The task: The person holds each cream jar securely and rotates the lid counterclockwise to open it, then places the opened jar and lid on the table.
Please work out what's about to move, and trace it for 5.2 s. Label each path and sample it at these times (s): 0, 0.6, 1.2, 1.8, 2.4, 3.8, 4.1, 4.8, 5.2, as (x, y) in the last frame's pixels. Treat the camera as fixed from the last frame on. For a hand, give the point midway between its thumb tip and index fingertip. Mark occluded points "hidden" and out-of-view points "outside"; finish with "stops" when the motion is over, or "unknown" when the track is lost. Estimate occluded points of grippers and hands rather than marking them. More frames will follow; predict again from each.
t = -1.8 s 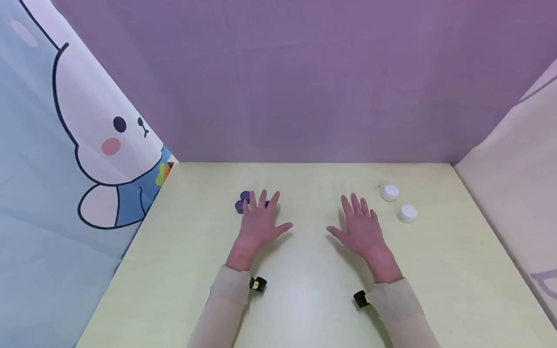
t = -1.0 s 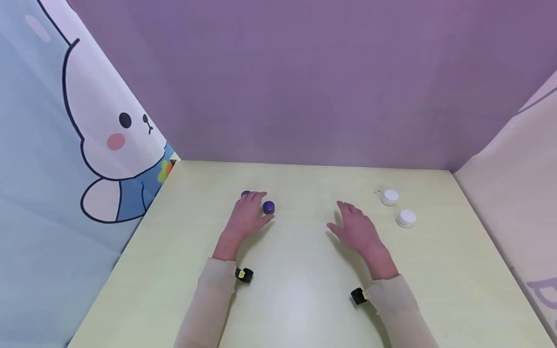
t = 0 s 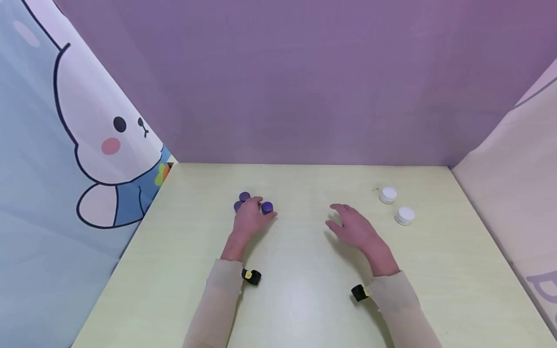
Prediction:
small purple cream jar: (267, 209) (266, 209) (267, 208) (277, 211) (283, 212) (297, 219) (301, 220) (307, 220) (309, 221)
purple jar lid with white lining: (267, 206) (267, 205) (267, 205) (279, 208) (286, 211) (303, 219) (306, 220) (314, 220) (315, 222)
left hand: (267, 206) (267, 209) (267, 208) (276, 211) (284, 212) (299, 222) (302, 222) (310, 223) (311, 225)
right hand: (327, 214) (327, 215) (326, 217) (326, 220) (326, 220) (322, 219) (322, 218) (319, 218) (316, 220)

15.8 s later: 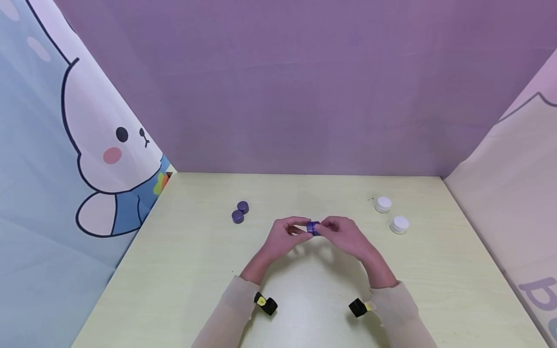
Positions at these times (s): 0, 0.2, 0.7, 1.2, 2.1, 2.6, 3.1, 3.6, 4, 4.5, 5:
purple jar lid with white lining: (317, 228) (317, 226) (317, 227) (318, 227) (323, 224) (331, 223) (339, 220) (343, 220) (346, 220) (347, 221) (351, 223)
right hand: (314, 229) (313, 229) (314, 229) (316, 229) (320, 225) (328, 225) (338, 223) (343, 222) (344, 222) (345, 223) (351, 224)

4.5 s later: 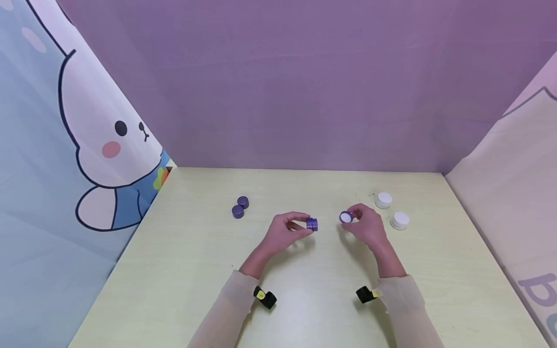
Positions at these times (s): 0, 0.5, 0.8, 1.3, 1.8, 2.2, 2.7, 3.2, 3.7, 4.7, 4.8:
small purple cream jar: (312, 224) (312, 224) (311, 224) (311, 223) (311, 223) (310, 222) (310, 222) (307, 223) (303, 223) (292, 221) (291, 220)
left hand: (310, 224) (310, 224) (310, 224) (308, 224) (308, 224) (308, 222) (307, 223) (306, 223) (302, 225) (292, 221) (292, 222)
right hand: (345, 219) (350, 220) (351, 222) (353, 225) (352, 227) (353, 228) (352, 228) (351, 228) (351, 228) (353, 222) (353, 221)

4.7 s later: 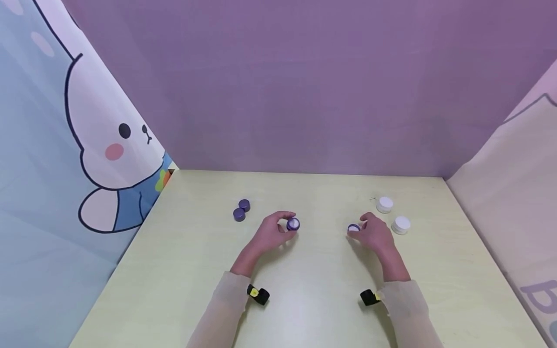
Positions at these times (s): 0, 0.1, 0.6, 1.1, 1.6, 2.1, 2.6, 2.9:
small purple cream jar: (293, 224) (292, 224) (291, 225) (288, 226) (285, 227) stops
left hand: (294, 225) (293, 226) (292, 227) (289, 229) (286, 229) (285, 232) stops
right hand: (354, 227) (354, 225) (348, 223) (342, 225) stops

